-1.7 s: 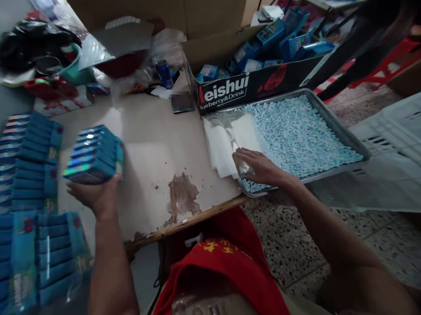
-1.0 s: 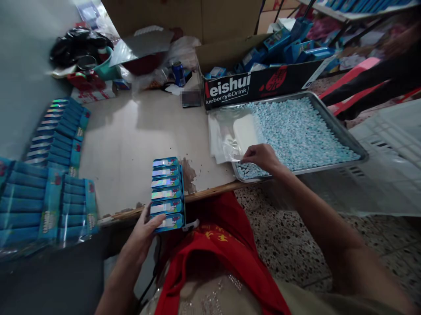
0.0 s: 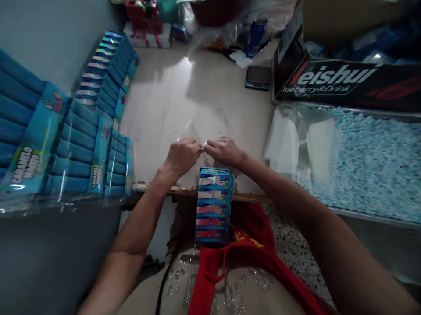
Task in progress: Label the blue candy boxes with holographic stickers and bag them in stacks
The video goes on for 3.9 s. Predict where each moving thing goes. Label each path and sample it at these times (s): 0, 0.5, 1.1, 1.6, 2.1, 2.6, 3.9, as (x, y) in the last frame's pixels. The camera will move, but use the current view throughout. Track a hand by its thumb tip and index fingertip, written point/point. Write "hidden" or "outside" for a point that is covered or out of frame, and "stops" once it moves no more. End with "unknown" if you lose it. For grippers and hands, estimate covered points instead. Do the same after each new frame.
clear plastic bag: (205, 127) (220, 131) (220, 139) (216, 144) (217, 154) (211, 150) (219, 141)
left hand: (201, 150)/(199, 152) (206, 154)/(203, 154) (198, 154)/(201, 155) (196, 166)/(196, 170) (192, 178)/(195, 179) (191, 171)/(190, 173) (211, 163)/(202, 153)
right hand: (207, 149)/(207, 153) (211, 151)/(212, 151) (231, 163)/(231, 166) (231, 167)/(231, 173) (236, 181)/(230, 183) (228, 176)/(225, 179) (230, 188)/(229, 193)

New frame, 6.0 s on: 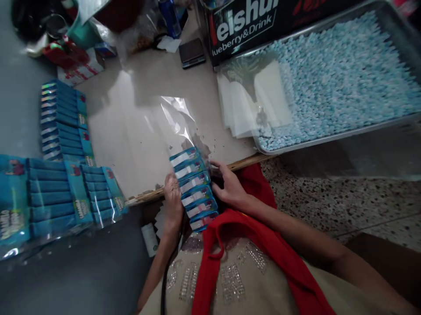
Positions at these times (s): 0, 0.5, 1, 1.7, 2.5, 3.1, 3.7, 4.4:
stack of blue candy boxes: (194, 188) (195, 188) (198, 188) (193, 188) (192, 186) (188, 174) (192, 163) (187, 167)
clear plastic bag: (184, 137) (179, 141) (180, 144) (180, 155) (190, 179) (189, 171) (193, 165) (189, 170)
right hand: (209, 184)/(206, 162) (208, 176)/(210, 160) (214, 174)/(216, 178) (210, 181)/(199, 171) (218, 214)/(207, 188) (209, 206)/(205, 178) (214, 189)/(209, 180) (222, 176)/(216, 154)

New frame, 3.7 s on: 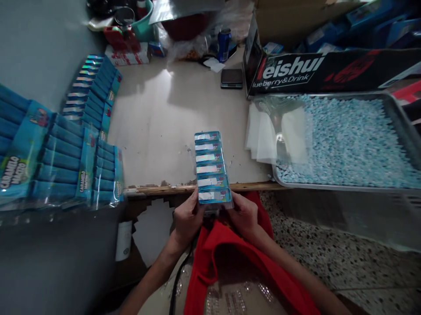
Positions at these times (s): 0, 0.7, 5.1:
stack of blue candy boxes: (212, 169) (124, 159) (124, 159)
stack of blue candy boxes: (100, 74) (100, 74) (208, 183)
clear plastic bag: (212, 171) (125, 162) (125, 162)
left hand: (205, 203)/(205, 190) (217, 215)/(191, 180) (210, 214)/(208, 203)
right hand: (224, 201)/(220, 191) (242, 189)/(236, 167) (294, 156)/(307, 160)

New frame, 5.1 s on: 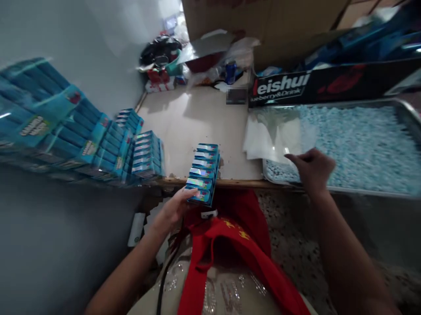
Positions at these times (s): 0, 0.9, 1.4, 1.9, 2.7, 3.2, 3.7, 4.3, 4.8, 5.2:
stack of blue candy boxes: (204, 173) (206, 185) (206, 185) (206, 185) (209, 185) (209, 186) (208, 185) (207, 189) (204, 190) (207, 181)
clear plastic bag: (289, 136) (217, 133) (221, 131) (221, 139) (216, 149) (219, 148) (221, 151) (213, 150) (204, 155) (209, 178)
left hand: (199, 192)/(202, 189) (189, 153)/(191, 150) (197, 148)/(199, 152) (195, 151)/(195, 156) (188, 160)/(191, 162) (190, 158)/(191, 163) (188, 166)/(187, 166) (189, 181)/(189, 185) unknown
right hand: (289, 159)/(299, 162) (206, 149)/(207, 150) (214, 153)/(217, 155) (225, 160)/(226, 163) (218, 167)/(217, 171) (218, 170)/(219, 178) (215, 168)/(213, 173) (217, 183)/(214, 188) (217, 196)/(216, 167) (214, 193)/(211, 170)

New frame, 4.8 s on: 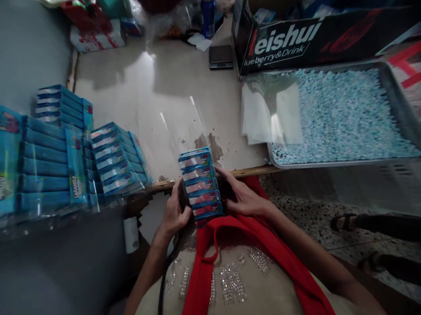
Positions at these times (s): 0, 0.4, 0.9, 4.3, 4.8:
stack of blue candy boxes: (201, 185) (201, 174) (201, 162) (78, 145) (78, 145)
stack of blue candy boxes: (63, 105) (63, 105) (63, 105) (66, 125) (160, 89)
clear plastic bag: (189, 142) (200, 169) (201, 160) (79, 148) (79, 148)
right hand: (227, 197)/(220, 163) (221, 193)/(212, 168) unknown

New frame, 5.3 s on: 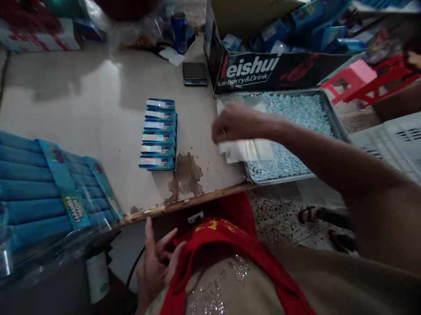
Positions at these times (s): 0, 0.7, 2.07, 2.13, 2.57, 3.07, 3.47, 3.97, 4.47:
stack of blue candy boxes: (159, 134) (159, 134) (171, 198) (172, 202) (177, 211) (194, 219) stops
clear plastic bag: hidden hidden (253, 129) (252, 131) (249, 131) (185, 118) (166, 135) (177, 149) (180, 151)
right hand: (211, 135)/(215, 136) (246, 177)/(246, 182) (258, 165)/(251, 156) (260, 163)/(256, 162) (261, 156)/(256, 153) (187, 156)/(190, 162) (178, 163)/(178, 167) (193, 168)/(195, 171) (200, 180)/(198, 183)

